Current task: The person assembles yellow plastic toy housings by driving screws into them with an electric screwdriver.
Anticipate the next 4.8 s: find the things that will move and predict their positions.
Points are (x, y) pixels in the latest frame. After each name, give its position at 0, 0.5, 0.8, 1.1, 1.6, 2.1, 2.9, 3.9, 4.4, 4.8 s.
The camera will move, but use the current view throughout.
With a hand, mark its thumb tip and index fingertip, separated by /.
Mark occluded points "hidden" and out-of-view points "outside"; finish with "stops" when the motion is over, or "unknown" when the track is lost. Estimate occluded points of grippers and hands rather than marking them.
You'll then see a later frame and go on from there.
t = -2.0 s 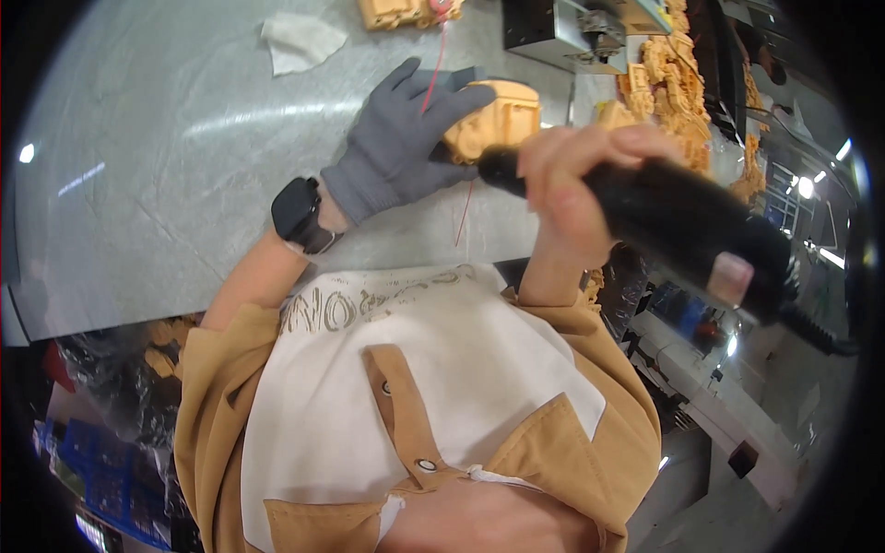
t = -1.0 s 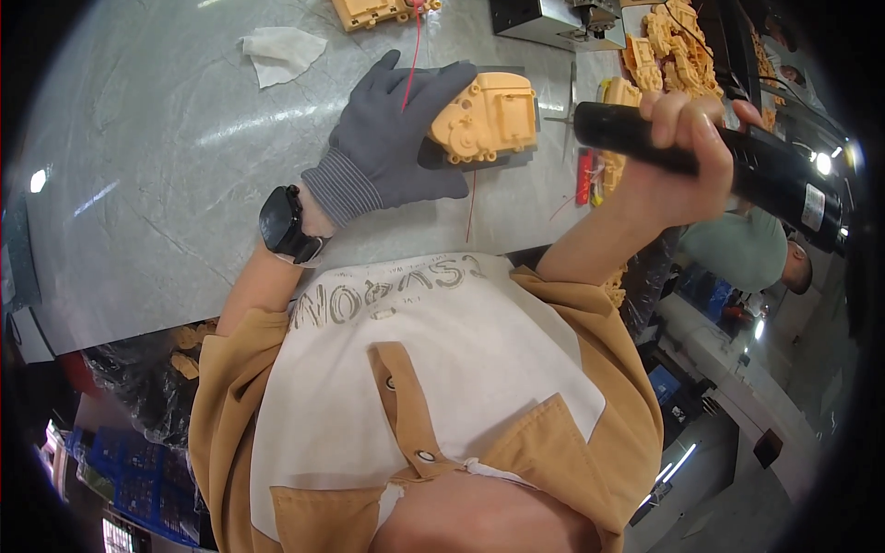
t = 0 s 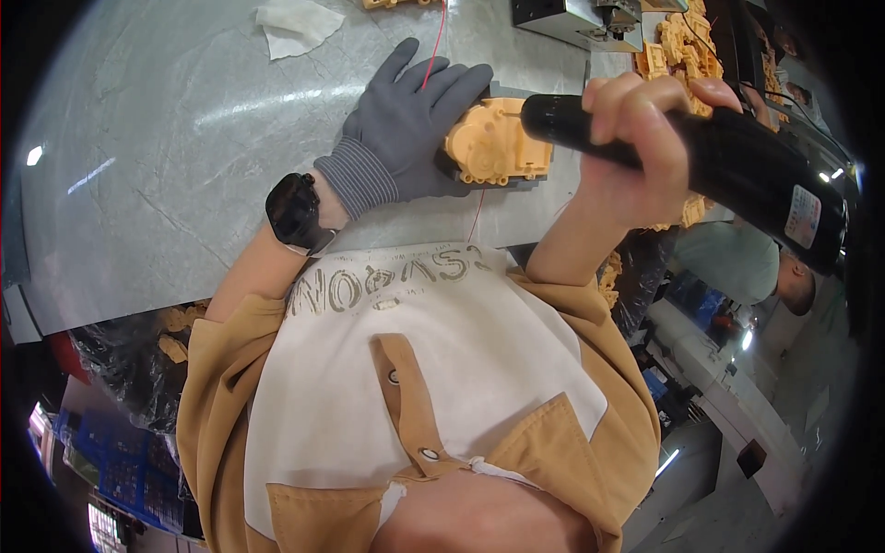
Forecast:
black electric screwdriver: (691, 159) (696, 215) (643, 248) (652, 259) (745, 163) (740, 49) (690, 133) (683, 91) (673, 64) (699, 321)
yellow plastic toy housing: (498, 141) (500, 143) (510, 128) (526, 143) (527, 133) (497, 110) (493, 107) (485, 102) (497, 102) (487, 77)
left hand: (465, 171)/(485, 70) (468, 189)/(491, 76) (481, 145)/(491, 81) (445, 90)/(466, 57) (490, 166)/(528, 102) (464, 157)/(475, 71) (480, 140)/(465, 55) (479, 142)/(466, 64) (491, 142)/(487, 64) (462, 96)/(431, 38)
right hand: (653, 115)/(701, 67) (698, 212)/(748, 151) (598, 213)/(659, 181) (648, 258)/(698, 203) (776, 162)/(784, 135) (710, 6)/(736, 6) (680, 98)/(735, 77) (642, 46)/(697, 30) (603, 22)/(670, 3) (696, 356)/(709, 337)

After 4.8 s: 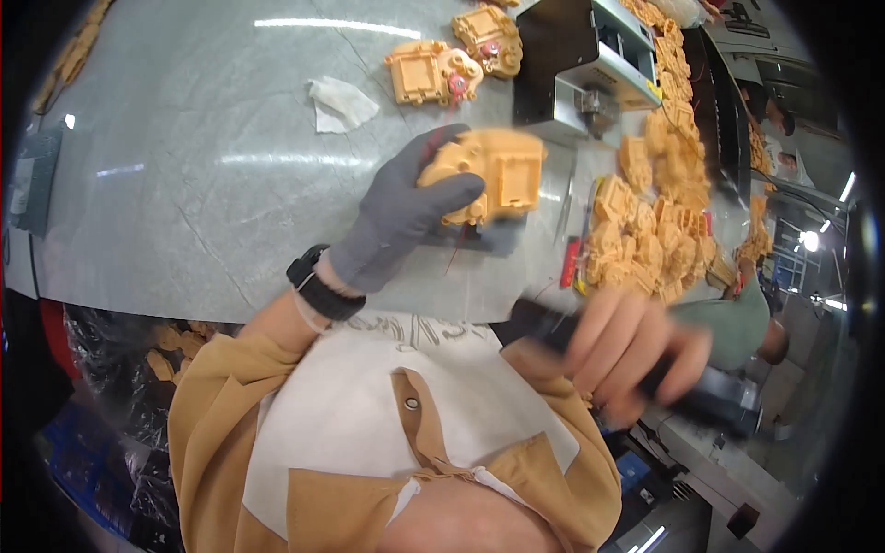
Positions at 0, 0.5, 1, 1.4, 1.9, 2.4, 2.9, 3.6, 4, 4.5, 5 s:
black electric screwdriver: (639, 365) (512, 455) (528, 454) (506, 453) (514, 452) (510, 440) (502, 443) (514, 445) (498, 443) (487, 450) (492, 442)
yellow plastic toy housing: (433, 73) (433, 73) (454, 72) (426, 169) (429, 246) (407, 215) (510, 231) (534, 202) (520, 193) stops
left hand: (464, 189)/(447, 136) (174, 357)/(150, 356) (449, 99)/(465, 51) (442, 174)/(441, 144) (461, 255)/(497, 185) (377, 231)/(421, 182) (496, 222)/(478, 197) (511, 232)/(542, 170) (435, 228)/(446, 145) (446, 200)/(440, 200) (499, 231)/(509, 130)
right hand: (638, 394)/(648, 377) (500, 475)/(467, 483) (520, 461)/(489, 466) (502, 457)/(466, 465) (501, 456)/(470, 459) (501, 447)/(459, 457) (494, 452)/(458, 462) (514, 458)/(473, 476) (501, 460)/(465, 465) (494, 465)/(446, 476) (490, 460)/(446, 473)

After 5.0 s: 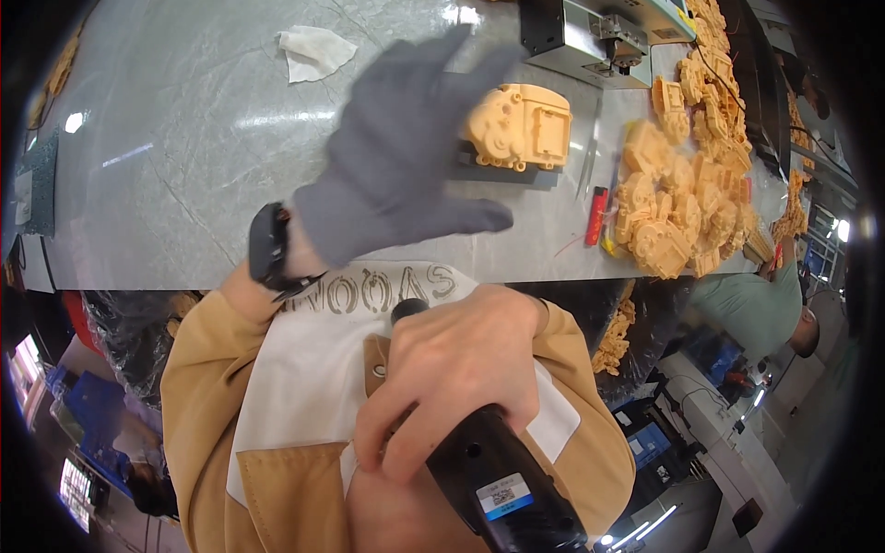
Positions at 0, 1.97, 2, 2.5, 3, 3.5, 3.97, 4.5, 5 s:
black electric screwdriver: (473, 435) (734, 70) (728, 99) (691, 211) (677, 187) (663, 189) (655, 197) (659, 208) (741, 72)
yellow plastic toy housing: (516, 127) (485, 126) stops
left hand: (493, 177)/(491, 55) (464, 180)/(476, 97) (466, 175)/(479, 92) (467, 181)/(484, 96) (467, 179)/(483, 96) (468, 177)/(482, 99) (466, 175)/(488, 100) (472, 171)/(491, 100) (463, 180)/(478, 83)
right hand: (471, 455)/(413, 470) (707, 42)/(736, 38) (708, 67)/(743, 59) (668, 176)/(718, 136) (657, 155)/(712, 117) (626, 170)/(676, 115) (637, 187)/(710, 117) (634, 179)/(695, 151) (704, 34)/(736, 28)

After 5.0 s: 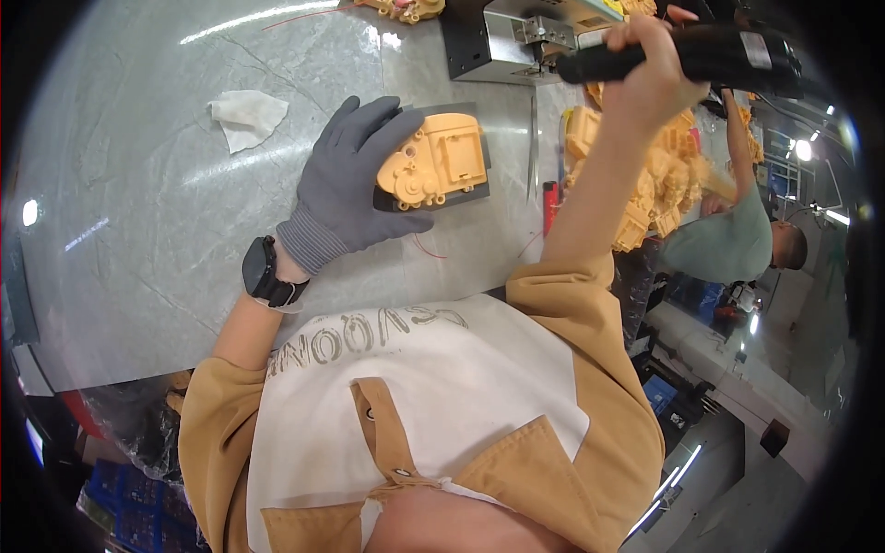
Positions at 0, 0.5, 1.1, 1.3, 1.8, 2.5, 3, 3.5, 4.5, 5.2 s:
black electric screwdriver: (680, 58) (582, 258) (589, 231) (590, 229) (598, 228) (589, 213) (594, 220) (586, 217) stops
left hand: (421, 210)/(420, 115) (424, 204)/(424, 117) (424, 209)/(433, 143) (426, 207)/(435, 144) (428, 198)/(430, 152) (436, 210)/(443, 146) (432, 204)/(438, 156) unknown
right hand: (640, 27)/(673, 14) (570, 251)/(662, 188) (577, 212)/(639, 140) (579, 211)/(638, 138) (605, 214)/(664, 147) (601, 200)/(647, 134) (619, 211)/(665, 148) (597, 207)/(648, 142) (599, 206)/(648, 138) (592, 202)/(642, 134)

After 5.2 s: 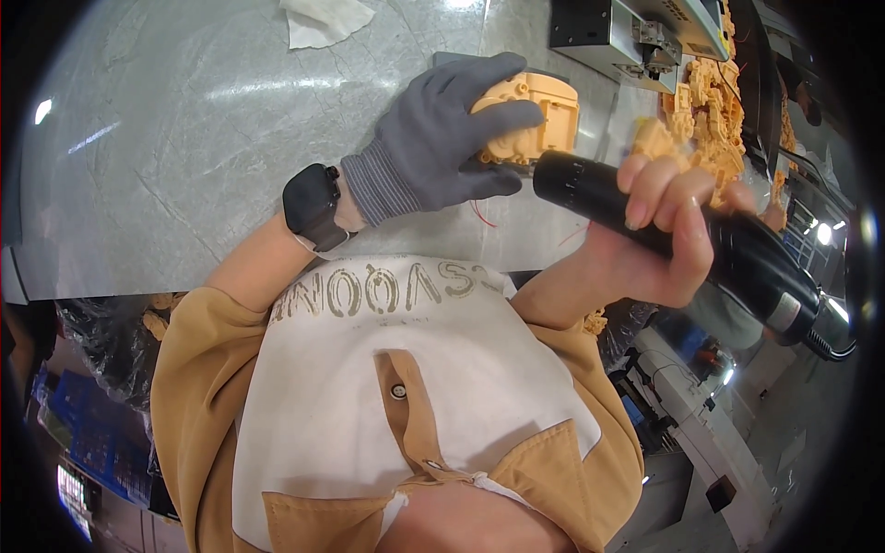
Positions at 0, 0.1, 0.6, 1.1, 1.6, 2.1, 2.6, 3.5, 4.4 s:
black electric screwdriver: (682, 231) (682, 231) (681, 238) (733, 258) (764, 212) (751, 132) (743, 93) (666, 245) (670, 199)
yellow plastic toy housing: hidden hidden hidden outside outside outside outside outside (551, 133)
left hand: (506, 176)/(539, 113) (508, 174)/(538, 112) (500, 167)/(536, 112) (502, 168)/(531, 109) (488, 162)/(513, 72) (495, 163)/(499, 72) (499, 164)/(510, 66) (158, 291)/(152, 282) (520, 71)/(559, 54)
right hand: (696, 221)/(755, 178) (695, 219)/(751, 174) (648, 217)/(728, 174) (743, 242)/(793, 218) (755, 174)/(791, 157) (700, 79)/(753, 43) (663, 39)/(728, 21) (677, 246)/(695, 222) (662, 162)/(683, 167)

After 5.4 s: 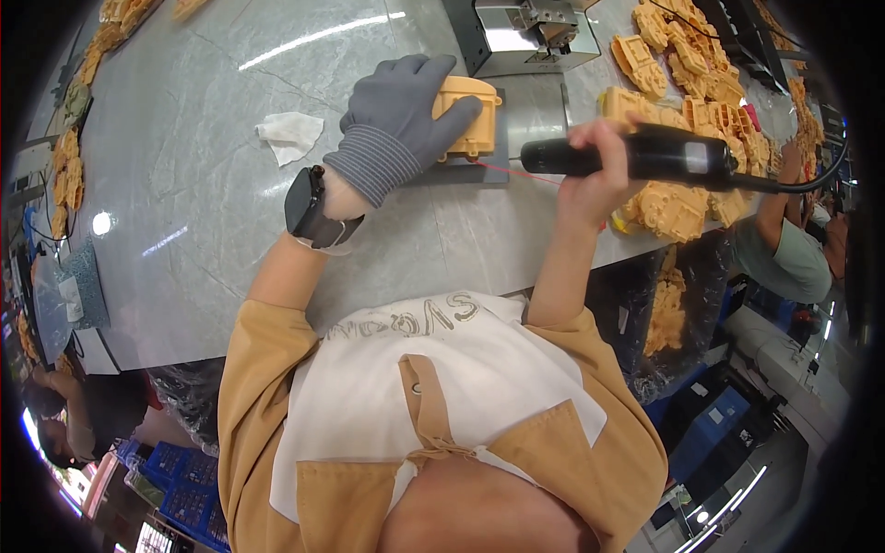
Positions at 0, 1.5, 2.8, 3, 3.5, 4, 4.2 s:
black electric screwdriver: (632, 156) (717, 75) (683, 150) (643, 169) (622, 167) (610, 176) (695, 127)
yellow plastic toy housing: (454, 118) (437, 140) (451, 146) stops
left hand: (469, 111)/(449, 60) (457, 175)/(441, 96) (440, 195)/(421, 118) (443, 193)/(425, 118) (442, 196)/(426, 120) (450, 190)/(427, 120) (452, 200)/(428, 131)
right hand: (601, 125)/(628, 115) (689, 27)/(724, 18) (635, 102)/(684, 53) (584, 140)/(643, 81) (561, 139)/(625, 80) (511, 152)/(564, 103) (675, 91)/(727, 44)

